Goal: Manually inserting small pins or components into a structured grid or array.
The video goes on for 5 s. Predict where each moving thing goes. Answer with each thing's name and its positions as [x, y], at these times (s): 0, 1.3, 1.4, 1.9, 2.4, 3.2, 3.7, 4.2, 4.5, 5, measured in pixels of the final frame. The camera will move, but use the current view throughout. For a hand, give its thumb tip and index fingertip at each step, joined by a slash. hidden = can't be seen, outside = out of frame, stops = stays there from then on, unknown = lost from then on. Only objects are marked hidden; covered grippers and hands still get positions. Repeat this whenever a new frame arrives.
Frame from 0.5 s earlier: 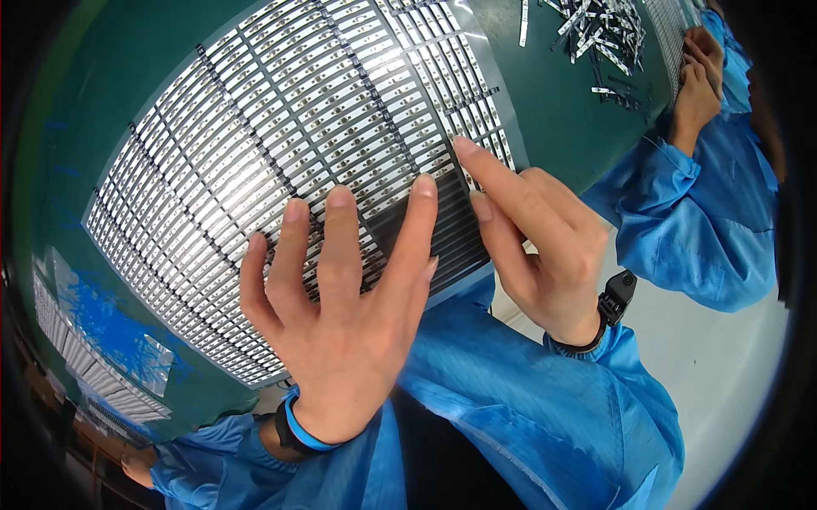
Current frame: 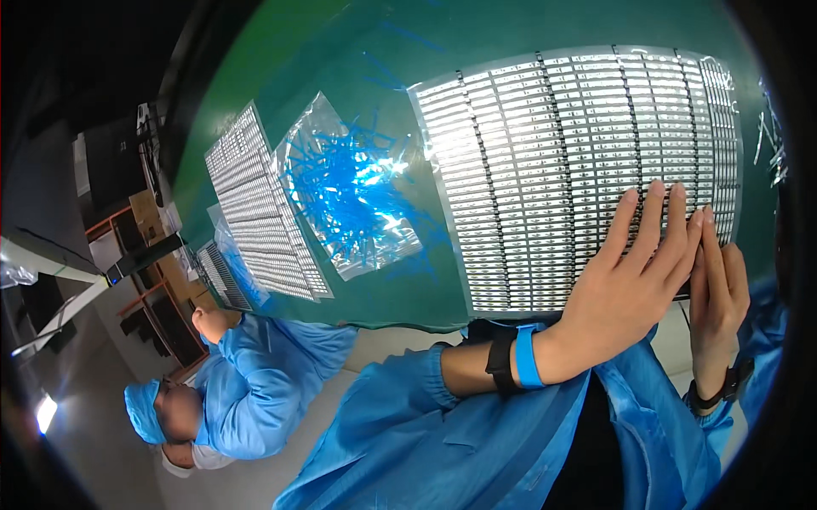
thin silver strip: [772, 224] [772, 224] [772, 224] [772, 224] [762, 210] [767, 219] [726, 281] [683, 269] [676, 274] hidden
left hand: [677, 266]/[692, 211] [652, 276]/[658, 221] [652, 276]/[656, 222] [644, 272]/[656, 211] [618, 284]/[644, 233] [621, 296]/[653, 249] [634, 320]/[657, 262] [624, 284]/[641, 262] [616, 275]/[629, 253] [629, 340]/[651, 329]
right hand: [706, 254]/[709, 217] [689, 267]/[710, 217] [686, 271]/[700, 223] [750, 255]/[765, 229] [767, 235]/[772, 233] unknown

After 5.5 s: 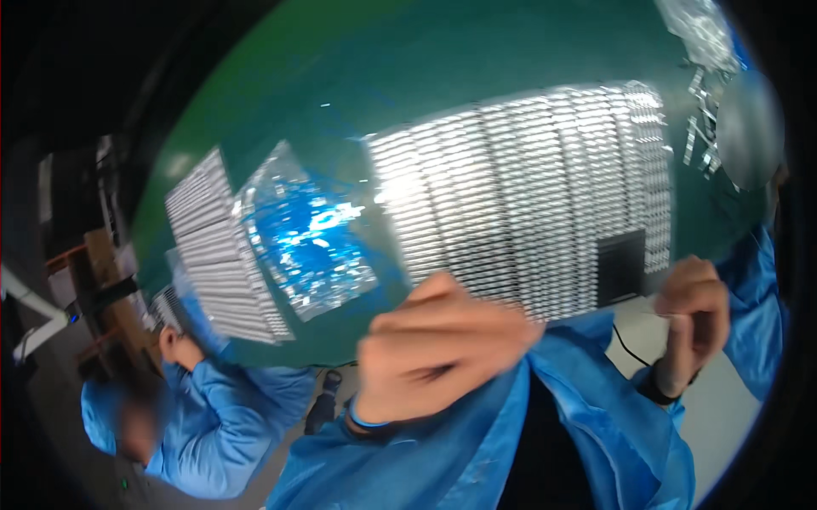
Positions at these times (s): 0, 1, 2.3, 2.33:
left hand: [502, 331]/[510, 309] [561, 306]/[589, 266] [565, 298]/[585, 247] [565, 298]/[585, 247]
right hand: [669, 313]/[675, 305] [646, 235]/[643, 244] [636, 231]/[635, 234] [636, 231]/[635, 234]

